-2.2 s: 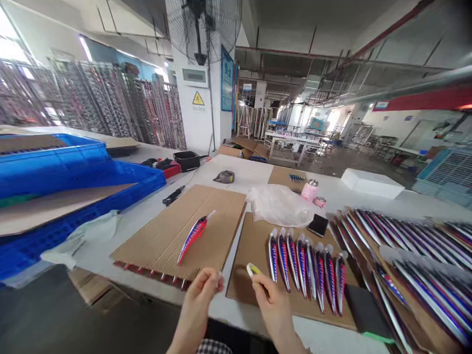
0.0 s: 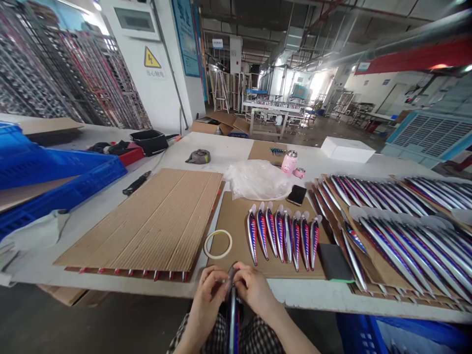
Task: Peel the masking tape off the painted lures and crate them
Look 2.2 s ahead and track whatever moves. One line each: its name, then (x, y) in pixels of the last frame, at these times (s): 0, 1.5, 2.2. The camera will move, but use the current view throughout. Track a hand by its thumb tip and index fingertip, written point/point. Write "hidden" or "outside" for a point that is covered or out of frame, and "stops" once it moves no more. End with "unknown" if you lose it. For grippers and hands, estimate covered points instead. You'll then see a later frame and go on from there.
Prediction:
left hand: (227, 282)/(228, 279) (228, 282)/(232, 284) (230, 285)/(232, 289)

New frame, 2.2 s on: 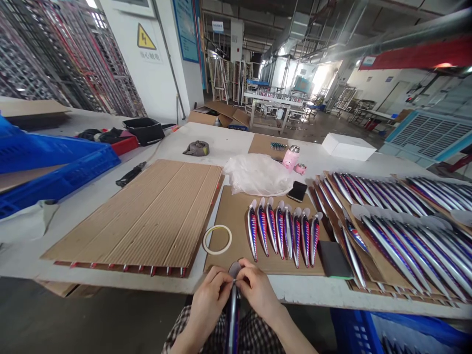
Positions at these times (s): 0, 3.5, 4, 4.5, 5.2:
masking tape roll: (217, 239) (217, 239) (217, 239) (216, 243) (240, 275)
red and blue striped lure: (233, 313) (240, 227) stops
corrugated cardboard sheet: (151, 211) outside outside stops
left hand: (229, 281)/(232, 285) (26, 254)/(45, 248) unknown

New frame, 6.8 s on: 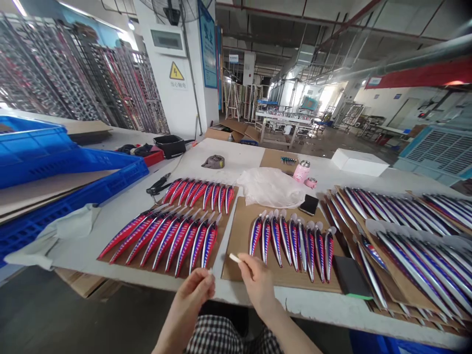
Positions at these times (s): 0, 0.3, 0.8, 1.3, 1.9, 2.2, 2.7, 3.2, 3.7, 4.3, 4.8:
masking tape roll: (237, 260) (225, 258) (227, 254) stops
red and blue striped lure: (209, 243) (209, 239) (213, 238) (240, 330) (243, 324) stops
left hand: (212, 275)/(209, 279) (208, 249)/(203, 232) (218, 242)/(206, 220) unknown
right hand: (242, 263)/(235, 257) (222, 275)/(214, 273) (264, 289)/(252, 278) (248, 289)/(236, 281) (253, 292)/(246, 283) (253, 292)/(249, 296) (253, 290)/(248, 291) (253, 289)/(248, 291) (252, 289)/(246, 293) (253, 290)/(247, 293) (253, 289)/(248, 286)

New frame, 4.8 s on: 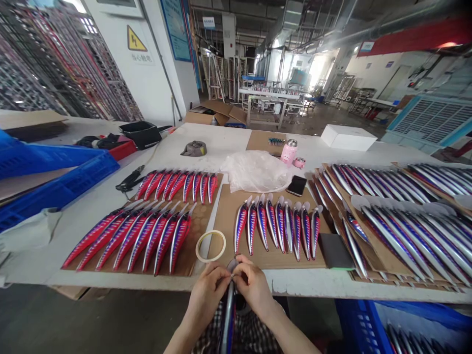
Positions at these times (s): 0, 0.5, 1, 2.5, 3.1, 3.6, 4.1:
right hand: (238, 278)/(232, 275) (237, 277)/(233, 283) (237, 276)/(234, 284) (233, 274)/(228, 275) (233, 265)/(227, 269) (232, 272)/(229, 279) (233, 271)/(231, 278)

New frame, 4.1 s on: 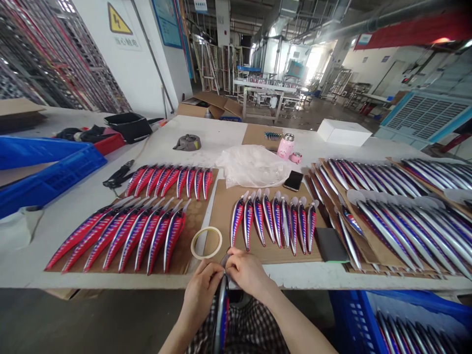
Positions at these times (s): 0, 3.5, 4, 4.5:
masking tape roll: (206, 243) hidden hidden (253, 262)
red and blue striped lure: (223, 309) hidden hidden (232, 220)

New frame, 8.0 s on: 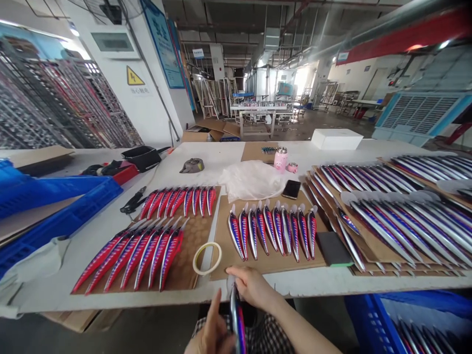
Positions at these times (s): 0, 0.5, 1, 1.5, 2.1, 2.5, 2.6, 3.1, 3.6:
right hand: (238, 280)/(223, 273) (240, 283)/(226, 279) (241, 280)/(235, 286) (241, 279)/(234, 285) (241, 283)/(234, 284) (240, 281)/(234, 288) (240, 281)/(234, 288) (242, 284)/(232, 273) (241, 277)/(235, 284)

